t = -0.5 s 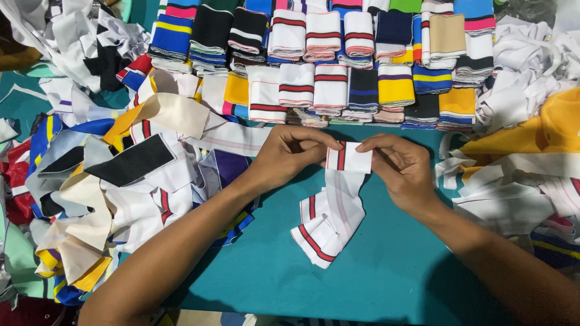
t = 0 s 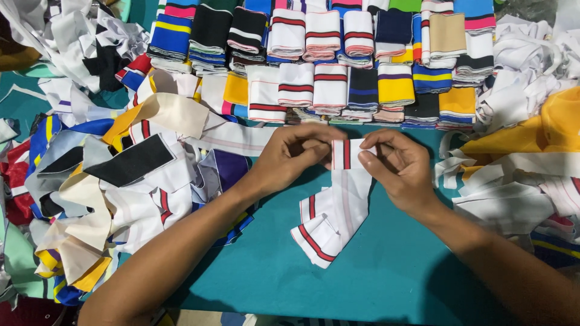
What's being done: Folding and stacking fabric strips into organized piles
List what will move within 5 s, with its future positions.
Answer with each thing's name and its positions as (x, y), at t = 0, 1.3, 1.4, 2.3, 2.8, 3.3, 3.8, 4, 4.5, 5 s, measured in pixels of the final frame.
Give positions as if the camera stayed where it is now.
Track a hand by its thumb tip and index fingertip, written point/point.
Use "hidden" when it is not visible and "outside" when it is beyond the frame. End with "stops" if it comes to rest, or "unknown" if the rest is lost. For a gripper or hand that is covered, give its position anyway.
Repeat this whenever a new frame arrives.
left hand: (328, 148)/(346, 134) (336, 152)/(343, 136) (333, 150)/(340, 135) (337, 159)/(342, 144) (340, 155)/(343, 135) (336, 151)/(342, 136) (327, 150)/(341, 141) (327, 148)/(343, 142) (340, 164)/(345, 147) (337, 153)/(343, 133)
right hand: (364, 157)/(362, 148) (361, 149)/(355, 139) (362, 149)/(355, 139) (357, 158)/(363, 120) (359, 150)/(358, 140) (362, 148)/(358, 136) (374, 148)/(362, 143) (368, 152)/(363, 142) (359, 156)/(369, 125) (356, 151)/(350, 147)

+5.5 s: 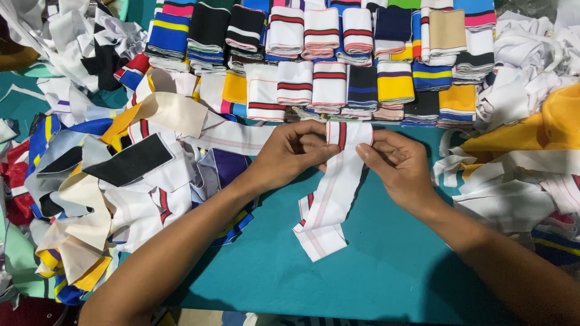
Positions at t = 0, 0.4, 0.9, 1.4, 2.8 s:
right hand: (358, 146)/(352, 139) (368, 148)/(359, 145) (360, 153)/(358, 140) (357, 149)/(353, 141) (363, 156)/(365, 127)

